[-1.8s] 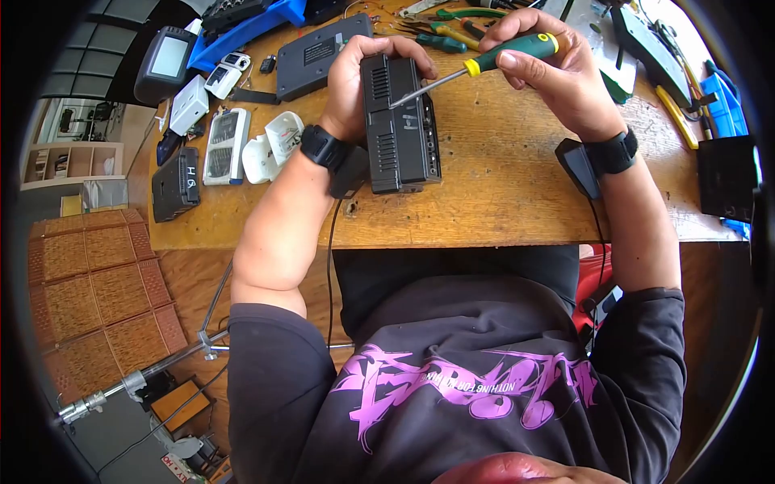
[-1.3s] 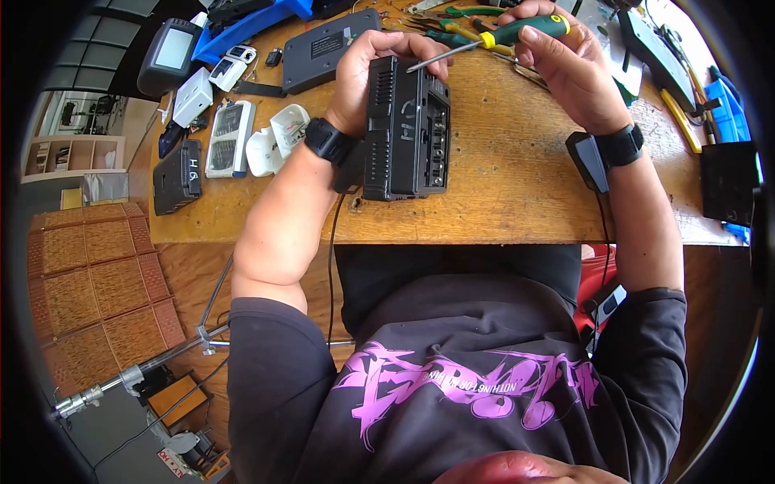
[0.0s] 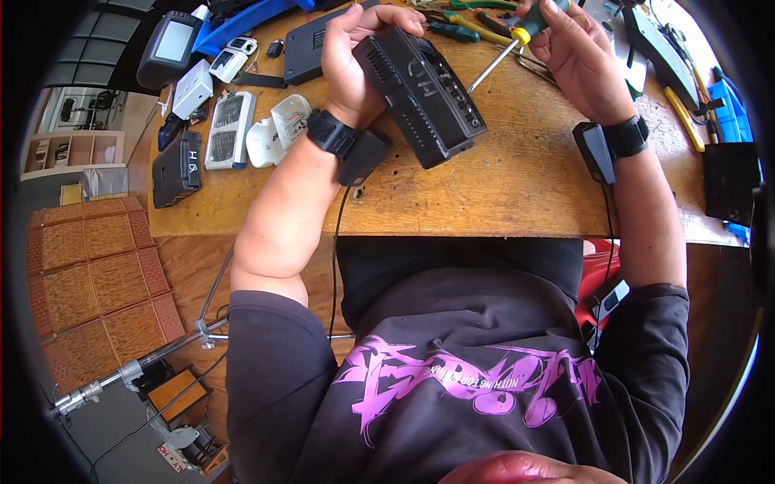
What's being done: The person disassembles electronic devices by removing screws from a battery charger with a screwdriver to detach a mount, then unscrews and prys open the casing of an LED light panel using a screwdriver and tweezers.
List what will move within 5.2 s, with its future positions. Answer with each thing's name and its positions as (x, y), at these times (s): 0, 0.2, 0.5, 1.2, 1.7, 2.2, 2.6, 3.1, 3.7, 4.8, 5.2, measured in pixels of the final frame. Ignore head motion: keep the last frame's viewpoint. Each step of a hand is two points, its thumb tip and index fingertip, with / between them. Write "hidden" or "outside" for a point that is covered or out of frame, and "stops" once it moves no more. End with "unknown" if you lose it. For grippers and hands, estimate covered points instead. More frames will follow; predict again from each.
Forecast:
black battery charger: (419, 97) (429, 88) (459, 97) (467, 78) (467, 94) stops
green and yellow screwdriver: (522, 35) (528, 28) (537, 21) (558, 30) (546, 66) (540, 78) (538, 80) (536, 81) (532, 86) (520, 89) (520, 93)
left hand: (390, 9)/(401, 16) (329, 15)/(405, 28) (454, 100)/(426, 43) (462, 107)/(462, 76) (491, 100)/(505, 82) (492, 101)/(504, 91) (490, 101)/(503, 97) (491, 96)/(503, 94) (489, 98)/(500, 94) (483, 99)/(490, 94) (482, 100)/(486, 94)
right hand: (552, 6)/outside outside outside outside (546, 26)/outside (535, 53)/(544, 7) (531, 55)/(541, 8) (533, 50)/(541, 7) (532, 56)/(539, 13) (530, 48)/(526, 11) (539, 51)/(533, 25)

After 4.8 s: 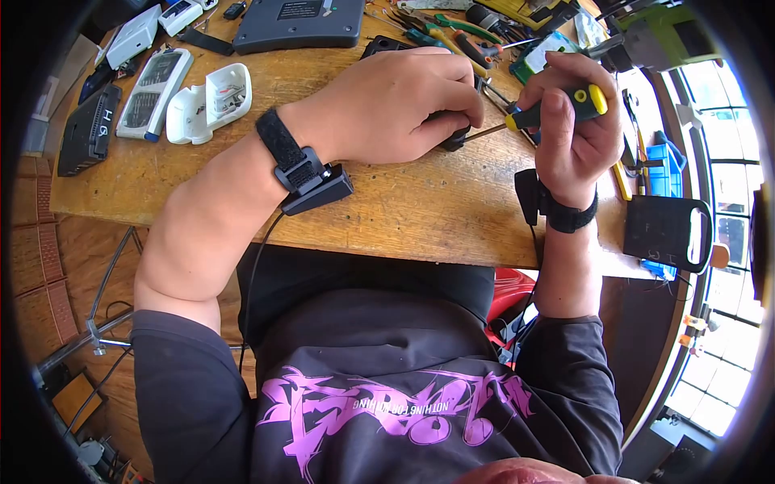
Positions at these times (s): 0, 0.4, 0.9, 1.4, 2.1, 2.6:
green and yellow screwdriver: (516, 121) (514, 125) (509, 127) (503, 122) (504, 115) (493, 126)
right hand: (542, 87)/(554, 54) (552, 94)/(555, 69) (549, 100)/(548, 66) (538, 99)/(578, 39) (585, 97)/(565, 44) (569, 121)/(514, 61)

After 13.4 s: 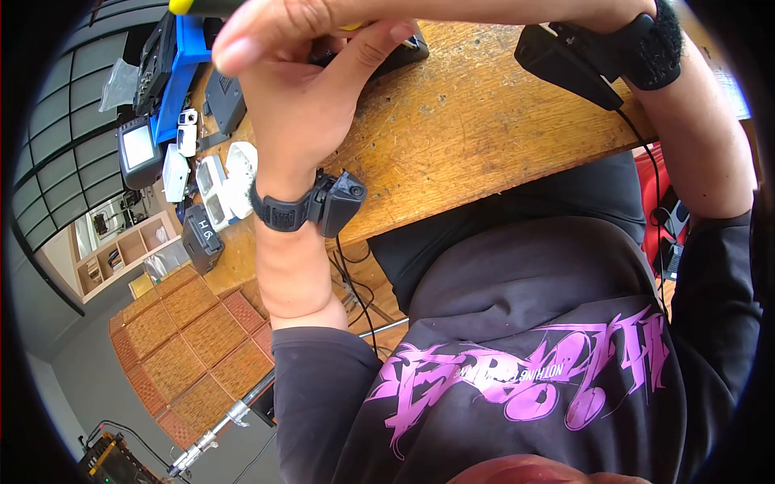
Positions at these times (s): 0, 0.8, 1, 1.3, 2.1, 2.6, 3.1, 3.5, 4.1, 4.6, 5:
black battery charger: (390, 51) (390, 51) (390, 51) (390, 51) (390, 51) (390, 51) (390, 51) (314, 45) (317, 49) (328, 57) (341, 72)
green and yellow screwdriver: hidden hidden outside outside outside outside outside outside outside outside (369, 21)
left hand: (398, 14)/outside (379, 17)/outside (391, 20)/outside (351, 6)/outside (320, 9)/outside (313, 11)/(301, 2) (238, 41)/(221, 33) (326, 35)/(269, 4) (350, 50)/(281, 10) (300, 26)/(288, 8) (302, 32)/(296, 11)

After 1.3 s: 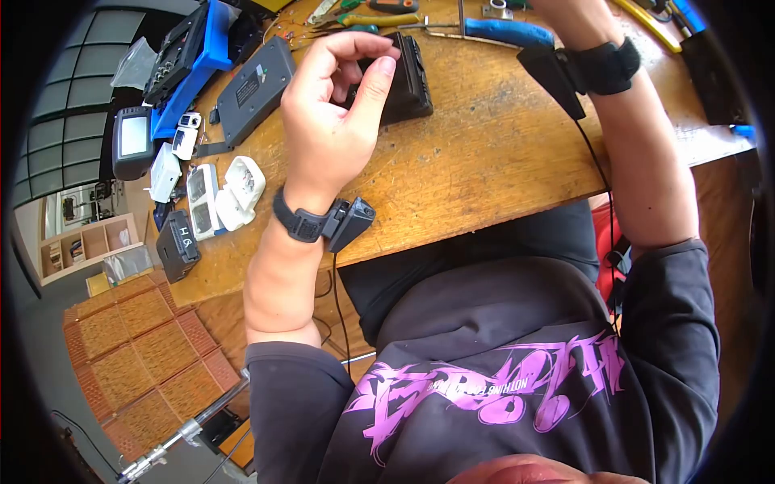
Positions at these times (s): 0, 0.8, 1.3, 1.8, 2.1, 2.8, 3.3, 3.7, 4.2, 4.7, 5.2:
green and yellow screwdriver: (461, 10) (451, 56) (451, 56) (451, 56) (451, 56) (460, 64) (424, 27) (397, 78) (388, 71) (397, 51) (396, 47)
left hand: (394, 66)/(387, 51) (371, 62)/(364, 49) (367, 62)/(361, 52) (289, 64)/(278, 51) (371, 85)/(331, 43) (383, 101)/(336, 51) (345, 69)/(338, 50) (345, 74)/(343, 53) stops
right hand: outside outside outside (425, 8)/(411, 1) (407, 13)/(394, 3) (414, 38)/(406, 6) outside outside (355, 20)/outside (344, 8)/outside (359, 15)/outside

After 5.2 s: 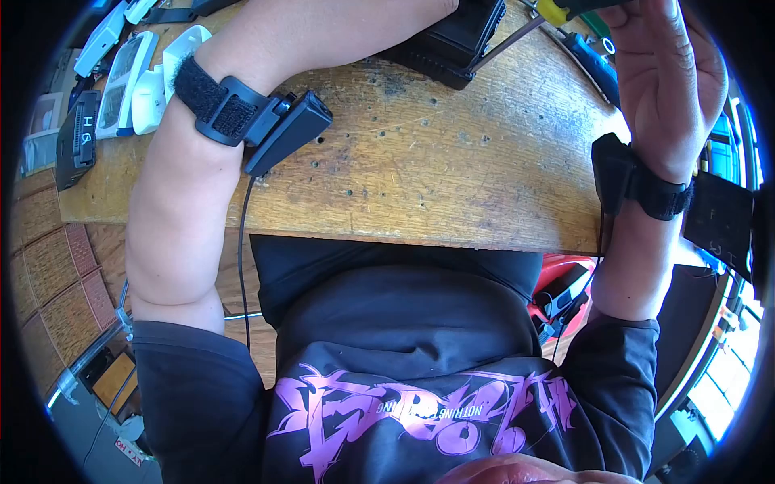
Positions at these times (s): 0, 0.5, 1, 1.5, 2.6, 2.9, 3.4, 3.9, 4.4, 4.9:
black battery charger: (438, 39) (441, 37) (439, 24) stops
green and yellow screwdriver: (553, 11) (551, 13) outside (563, 13) (568, 15) (576, 19) (568, 14) (569, 43) (583, 26) (582, 27)

